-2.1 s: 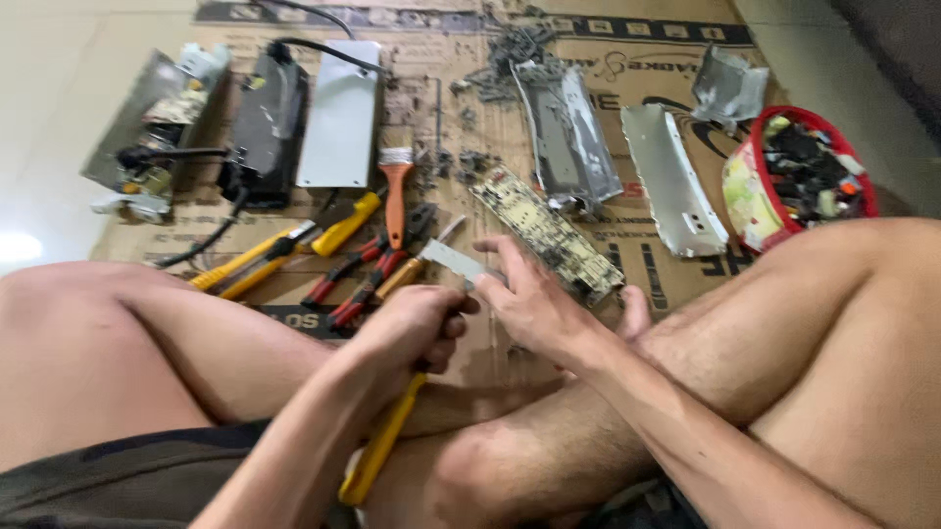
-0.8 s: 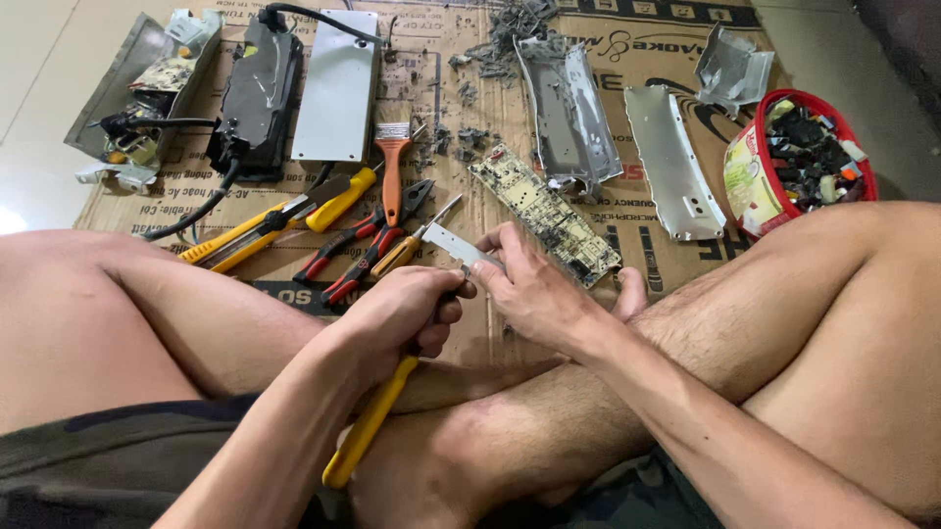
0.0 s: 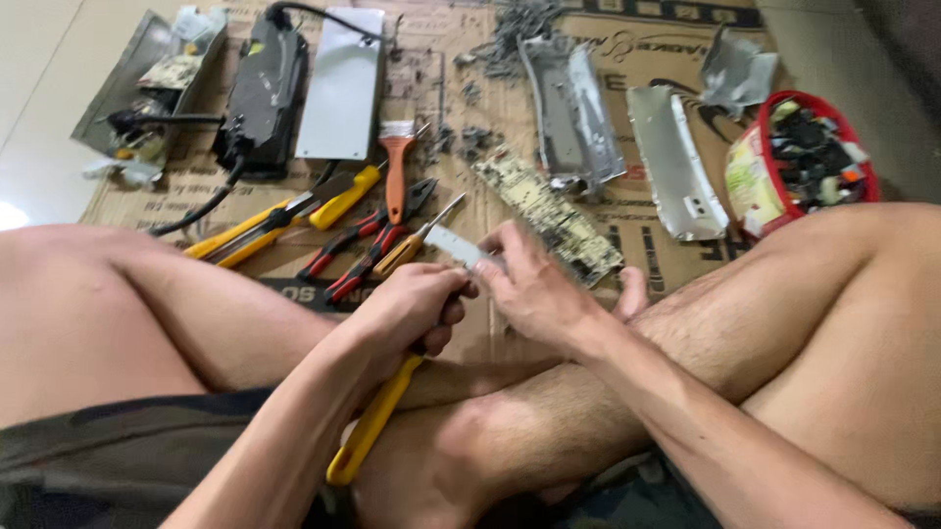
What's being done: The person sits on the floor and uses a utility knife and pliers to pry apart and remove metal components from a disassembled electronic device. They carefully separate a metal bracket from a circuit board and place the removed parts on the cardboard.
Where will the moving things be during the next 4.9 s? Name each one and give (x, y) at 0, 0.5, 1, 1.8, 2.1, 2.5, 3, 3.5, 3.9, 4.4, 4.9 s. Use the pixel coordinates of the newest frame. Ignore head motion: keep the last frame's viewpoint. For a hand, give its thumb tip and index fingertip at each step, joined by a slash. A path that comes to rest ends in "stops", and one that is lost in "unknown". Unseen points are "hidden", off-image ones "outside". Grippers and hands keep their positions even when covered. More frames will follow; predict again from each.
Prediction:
long yellow-handled utility knife: (403, 370) (410, 361) (380, 321) (406, 330) (408, 352) (412, 329) (430, 315) (416, 323) (431, 314) (429, 317) (430, 324)
left hand: (466, 274)/(475, 294) (468, 269)/(479, 286) (434, 256)/(449, 269) (451, 284)/(445, 297) (460, 307)/(458, 327) (469, 282)/(466, 304) (471, 274)/(461, 279) (462, 288)/(455, 304) (465, 277)/(459, 285) (467, 281)/(463, 289) (467, 284)/(466, 301)
right hand: (477, 275)/(484, 261) (489, 250)/(485, 245) (490, 265)/(477, 276) (517, 293)/(516, 281) (523, 297)/(512, 271) (501, 268)/(501, 255) (505, 266)/(499, 258) (498, 271)/(499, 259) stops

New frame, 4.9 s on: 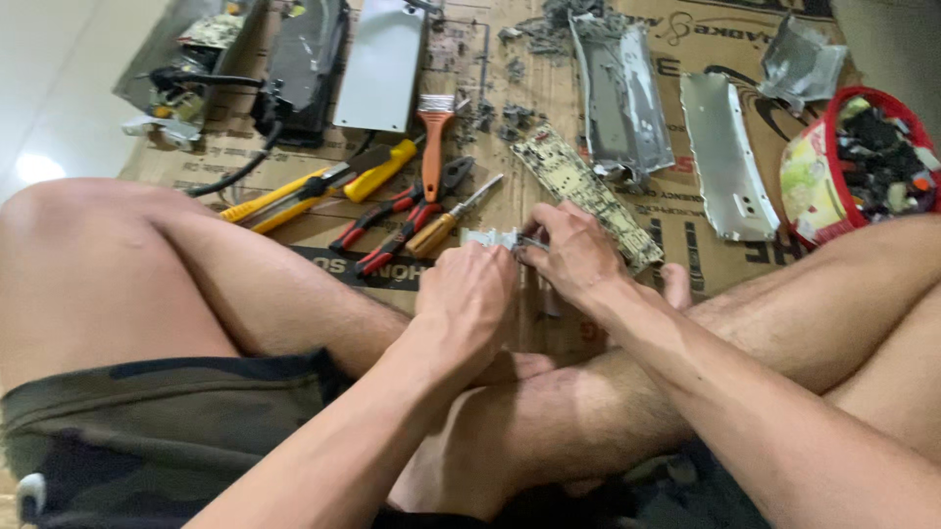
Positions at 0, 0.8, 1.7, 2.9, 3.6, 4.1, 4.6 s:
long yellow-handled utility knife: (456, 303) (456, 289) (437, 301) stops
left hand: (497, 265)/(493, 283) (492, 250)/(488, 260) (493, 256)/(480, 267) (500, 271)/(483, 282) (498, 269)/(488, 284) (503, 272)/(495, 281) (483, 271)/(478, 276)
right hand: (526, 254)/(528, 239) (535, 257)/(527, 241) (519, 253)/(518, 235) (514, 272)/(529, 253) (517, 256)/(526, 244) (518, 267)/(528, 241) (530, 268)/(536, 255)

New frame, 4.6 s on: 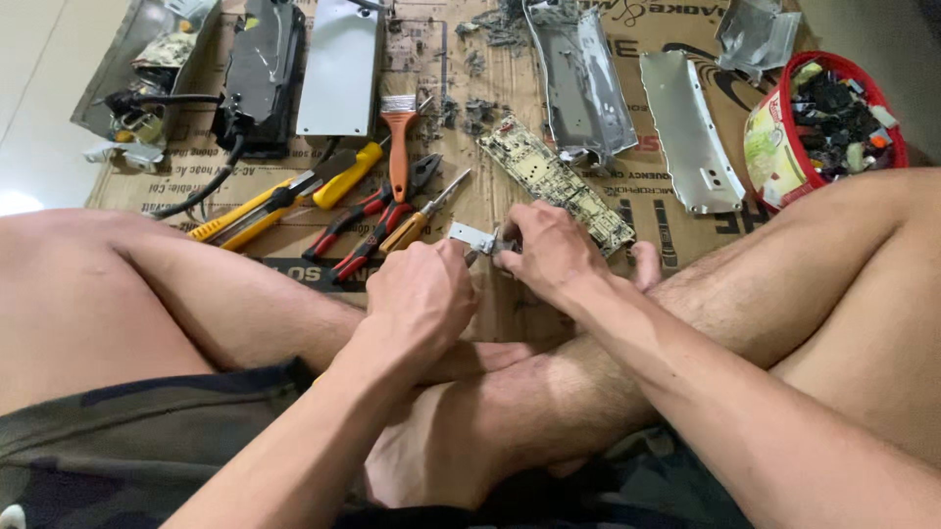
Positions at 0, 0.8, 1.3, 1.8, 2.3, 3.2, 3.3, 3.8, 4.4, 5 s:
long yellow-handled utility knife: (413, 306) (423, 331) (412, 307) (392, 281) (397, 301) (375, 291) (365, 284) (364, 286) (368, 289) (380, 306)
left hand: (454, 266)/(452, 271) (477, 270)/(479, 294) (470, 263)/(469, 272) (467, 251)/(460, 271) (461, 263)/(458, 278) (460, 278)/(453, 287) (462, 248)/(446, 262) (430, 270)/(419, 283) (443, 240)/(433, 265) (454, 261)/(444, 277)

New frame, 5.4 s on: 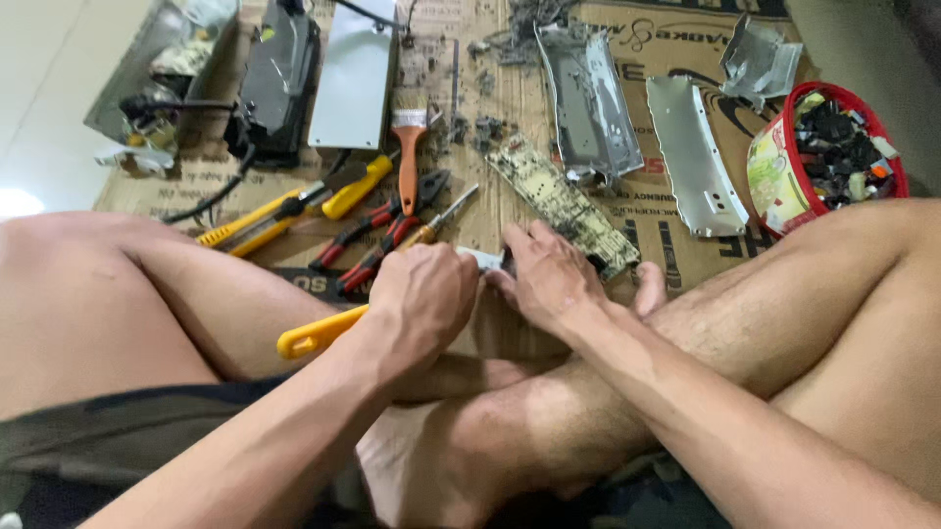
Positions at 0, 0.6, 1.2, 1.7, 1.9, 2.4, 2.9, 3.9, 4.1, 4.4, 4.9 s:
long yellow-handled utility knife: (384, 307) (374, 268) (373, 270) (373, 267) (374, 266) (373, 264) (379, 256) (376, 263) (380, 264) (374, 263) (370, 264)
left hand: (462, 276)/(455, 288) (448, 285)/(454, 271) (449, 293)/(455, 276) (449, 285)/(454, 271) (446, 286)/(454, 271) (452, 281)/(455, 274) (454, 276)/(456, 270) (451, 274)/(454, 270) (459, 281)/(459, 282) (459, 274)/(456, 269) (455, 268)/(453, 259)
right hand: (497, 277)/(507, 258) (498, 266)/(514, 246) (504, 263)/(518, 247) (505, 261)/(517, 249) (508, 267)/(512, 249) (516, 268)/(515, 249) (523, 266)/(516, 252) (522, 264)/(515, 251) (522, 267)/(517, 253) (511, 273)/(514, 250) (523, 229)/(505, 224)

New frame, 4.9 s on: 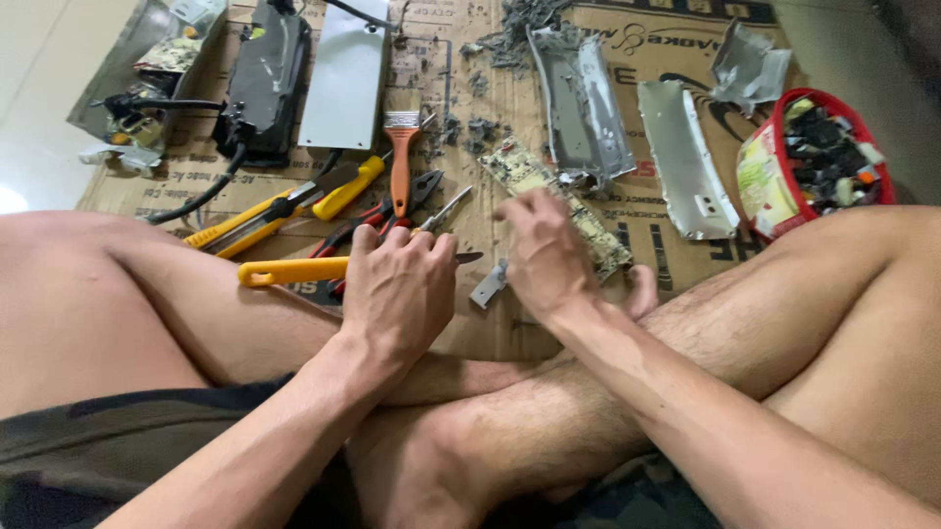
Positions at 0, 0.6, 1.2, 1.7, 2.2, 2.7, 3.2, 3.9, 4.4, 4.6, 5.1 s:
long yellow-handled utility knife: (360, 266) (353, 266) (362, 274) (377, 283) (379, 283) (385, 284) (383, 284) (375, 288) stops
small flat metal bracket: (497, 276) (480, 273) (477, 256) (479, 256) (480, 255) (485, 252) (488, 251) (486, 259) stops
left hand: (447, 270)/(444, 261) (434, 274)/(440, 261) (442, 277)/(450, 272) (443, 281)/(448, 275) (449, 268)/(447, 273) (454, 275)/(460, 270) (449, 277)/(459, 273) (446, 283)/(456, 280) stops
right hand: (515, 230)/(497, 226) (503, 255)/(501, 242) (484, 297)/(500, 288) (496, 298)/(500, 286) (495, 294)/(500, 288) (496, 291)/(499, 289) (500, 297)/(506, 297) (499, 262)/(509, 268) (503, 260)/(509, 269) (503, 255)/(506, 264) (502, 263)/(515, 271)

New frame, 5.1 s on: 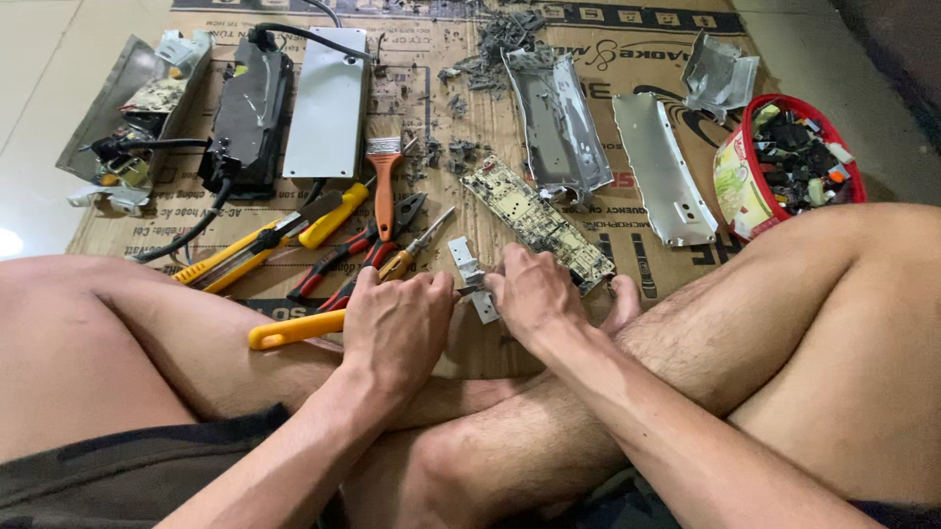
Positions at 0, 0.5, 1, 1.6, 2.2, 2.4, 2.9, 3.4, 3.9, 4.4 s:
left hand: (431, 306)/(439, 302) (438, 303)/(439, 296) (434, 307)/(438, 293) (434, 304)/(440, 291) (435, 303)/(441, 292) (436, 301)/(442, 291) (436, 306)/(441, 305) (427, 309)/(434, 320) (434, 307)/(441, 311) (434, 303)/(442, 293)
right hand: (487, 282)/(501, 289) (487, 294)/(491, 303) (487, 277)/(478, 287) (488, 290)/(472, 296) (486, 288)/(482, 304) (484, 309)/(502, 304) (486, 310)/(497, 316) (487, 313)/(498, 321) (483, 312)/(494, 318) (479, 309)/(493, 315)

